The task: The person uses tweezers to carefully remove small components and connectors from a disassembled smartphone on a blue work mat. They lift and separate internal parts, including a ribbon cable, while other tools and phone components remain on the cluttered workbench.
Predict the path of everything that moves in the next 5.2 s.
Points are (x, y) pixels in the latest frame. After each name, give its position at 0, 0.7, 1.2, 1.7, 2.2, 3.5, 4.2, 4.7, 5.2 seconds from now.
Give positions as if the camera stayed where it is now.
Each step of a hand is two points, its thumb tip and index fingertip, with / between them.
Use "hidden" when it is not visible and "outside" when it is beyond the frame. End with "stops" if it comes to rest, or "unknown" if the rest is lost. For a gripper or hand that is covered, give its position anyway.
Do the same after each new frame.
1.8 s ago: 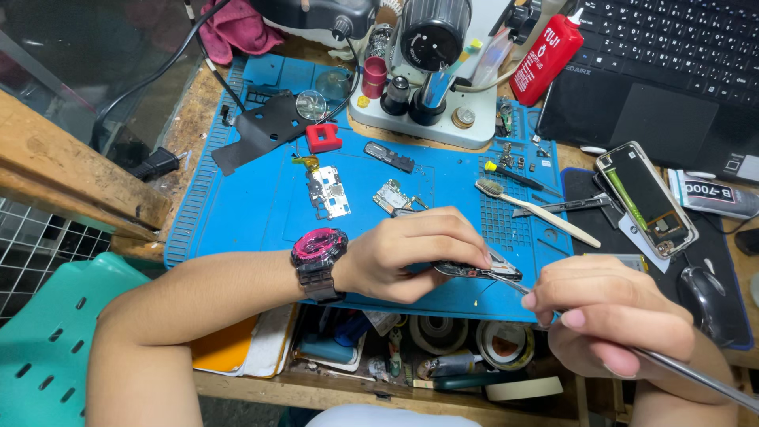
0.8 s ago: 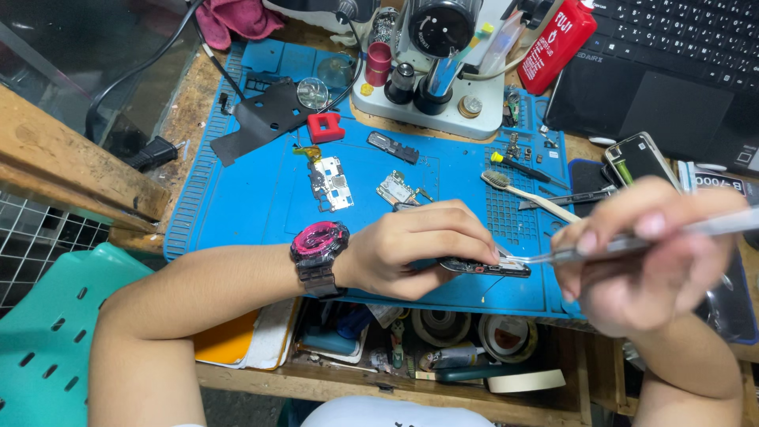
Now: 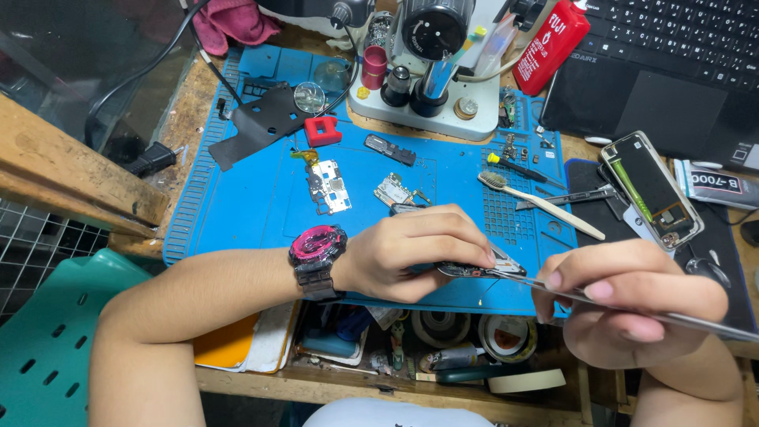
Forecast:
curved metal tweezers: (623, 307) (631, 345) (638, 333) (640, 335) (653, 291) (597, 363) (680, 229) (665, 316) (644, 363)
left hand: (447, 272)/(486, 262) (450, 272)/(488, 268) (448, 270)/(487, 265) (444, 267)/(484, 259) (445, 265)/(485, 259) (445, 254)/(479, 244) (458, 266)/(483, 254) (468, 277)/(482, 264) (447, 266)/(477, 261)
right hand: (642, 338)/(617, 275) (620, 360)/(582, 310) (607, 333)/(633, 299) (582, 292)/(633, 286) (622, 292)/(617, 268) (579, 371)/(554, 345) (733, 224)/(660, 240) (639, 308)/(661, 274) (562, 316)/(590, 300)

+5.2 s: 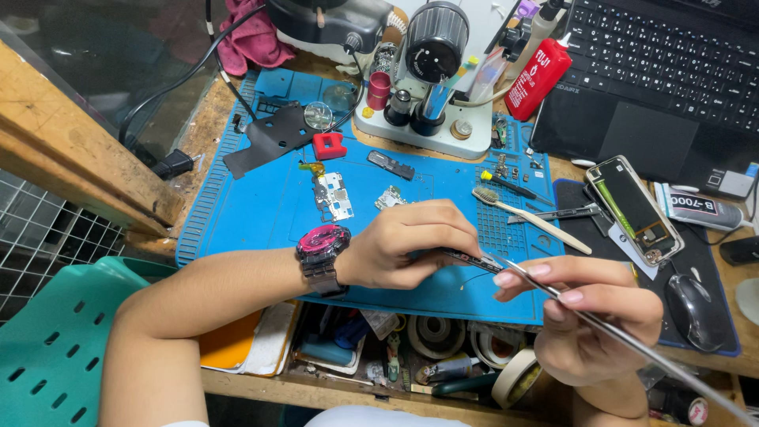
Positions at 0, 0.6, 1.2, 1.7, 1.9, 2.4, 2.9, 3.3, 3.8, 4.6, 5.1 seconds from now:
curved metal tweezers: (623, 336) (631, 307) (616, 303) (613, 311) (612, 307) (612, 308) (616, 261) (609, 226) (611, 247) (614, 237) (614, 238)
disassembled smartphone chassis: (446, 248) (448, 247) (439, 239) stops
left hand: (444, 259)/(472, 251) (468, 268)/(489, 254) (453, 268)/(470, 251) (453, 275)/(471, 254) (456, 272)/(473, 254) (453, 275)/(470, 256) (454, 278)/(474, 258) (454, 279)/(476, 261) (453, 283)/(485, 268) stops
right hand: (549, 297)/(574, 283) (601, 308)/(590, 273) (570, 302)/(545, 267) (556, 298)/(536, 271) (556, 299)/(538, 268) (552, 301)/(541, 272) (554, 275)/(552, 255) (554, 253)/(540, 239) (551, 267)/(540, 254) stops

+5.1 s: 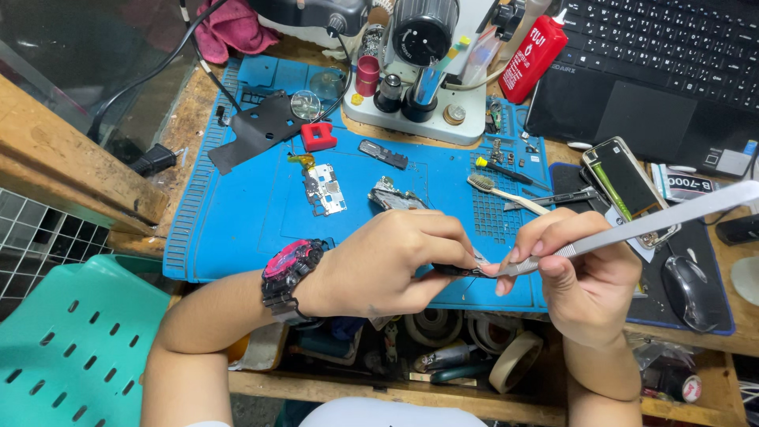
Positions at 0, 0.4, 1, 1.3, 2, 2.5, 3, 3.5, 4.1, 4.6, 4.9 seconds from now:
right hand: (552, 259)/(541, 248) (552, 266)/(539, 249) (560, 266)/(544, 254) (561, 264)/(548, 248) (558, 257)/(544, 242) (561, 246)/(545, 243) (585, 243)/(566, 244) (569, 259)/(552, 253) (562, 251)/(546, 248) (564, 251)/(548, 248) (568, 251)/(551, 247)

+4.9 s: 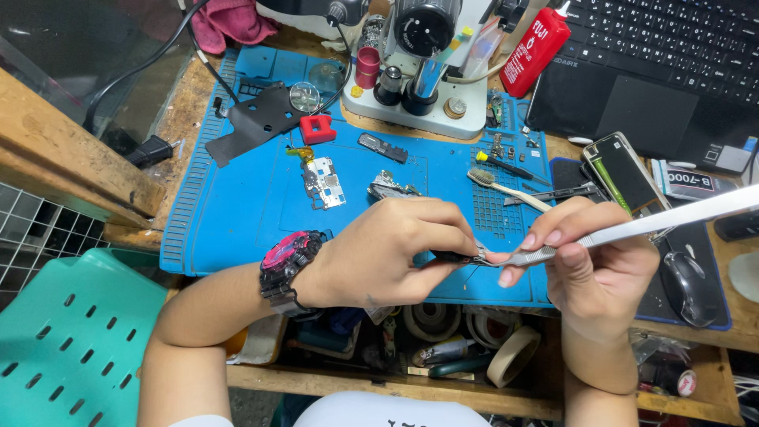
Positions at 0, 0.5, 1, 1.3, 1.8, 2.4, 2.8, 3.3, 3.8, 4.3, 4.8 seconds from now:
curved metal tweezers: (619, 231) (622, 232) (627, 252) (626, 265) (631, 270) (642, 269) (643, 268) (638, 273) (640, 304) (639, 324) (639, 325)
right hand: (569, 247)/(552, 244) (562, 248)/(549, 243) (564, 263)/(547, 253) (562, 270)/(545, 262) (564, 276)/(549, 258) (557, 269)/(544, 259) (562, 274)/(545, 258) (547, 270)/(537, 260) (541, 286)/(536, 269) (567, 305)/(565, 275) (562, 305)/(568, 275)

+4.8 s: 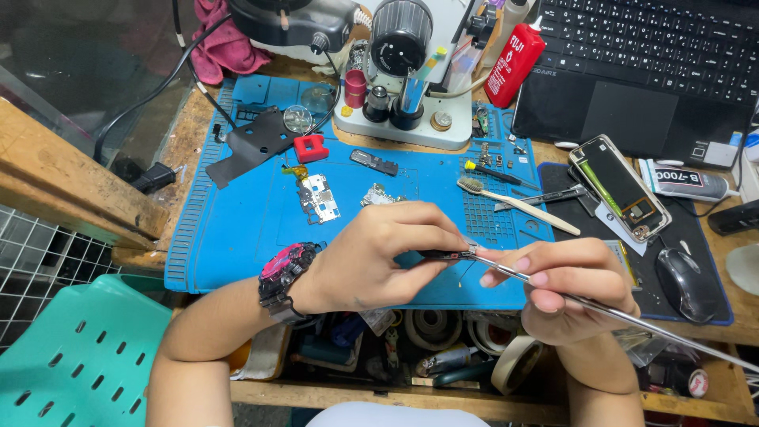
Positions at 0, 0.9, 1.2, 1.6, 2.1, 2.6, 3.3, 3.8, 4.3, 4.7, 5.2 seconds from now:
curved metal tweezers: (611, 311) (611, 294) (613, 293) (621, 269) (625, 264) (625, 253) (616, 256) (617, 257) (613, 256) (615, 260) (614, 263)
disassembled smartphone chassis: (426, 235) (424, 237) (425, 237) (427, 237) (428, 238) (428, 238) (429, 235) (431, 231) (429, 226) (429, 221) (427, 215)
left hand: (444, 269)/(465, 249) (445, 269)/(465, 251) (445, 267)/(463, 249) (443, 266)/(466, 247) (444, 267)/(466, 248) (443, 266)/(465, 247) (447, 265)/(464, 246) (453, 261)/(469, 243) (452, 255)/(472, 235) (449, 254)/(468, 234) (446, 247)/(466, 230)
right hand: (538, 296)/(544, 269) (552, 280)/(569, 250) (557, 280)/(579, 246) (588, 267)/(590, 238) (592, 264)/(601, 227) (586, 256)/(614, 233) (562, 265)/(589, 248) (565, 263)/(581, 250) (567, 258)/(583, 248) (559, 260)/(579, 249) (557, 261)/(580, 252)

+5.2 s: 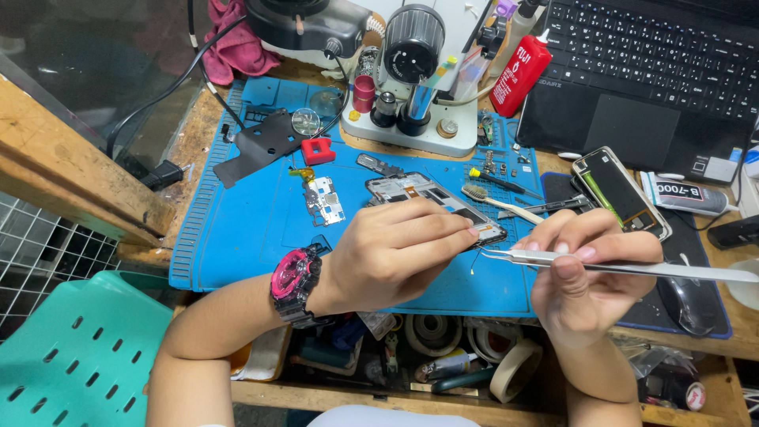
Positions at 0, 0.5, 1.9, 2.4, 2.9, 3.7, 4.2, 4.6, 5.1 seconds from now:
disassembled smartphone chassis: (434, 215) (431, 218) (434, 225) (434, 222) (429, 226) (434, 230) (439, 227) (437, 227) (435, 222)
left hand: (453, 246)/(473, 229) (450, 248)/(473, 231) (449, 254)/(474, 236) (450, 256)/(474, 236) (449, 262)/(473, 243) (452, 256)/(469, 242) (456, 261)/(473, 243) (453, 262)/(471, 244) (448, 262)/(472, 242)
right hand: (562, 263)/(585, 254) (570, 251)/(585, 248) (569, 263)/(584, 255) (572, 265)/(583, 255) (571, 270)/(580, 258) (580, 273)/(586, 261) (579, 278)/(594, 257) (577, 279)/(594, 255) (571, 271)/(591, 254)

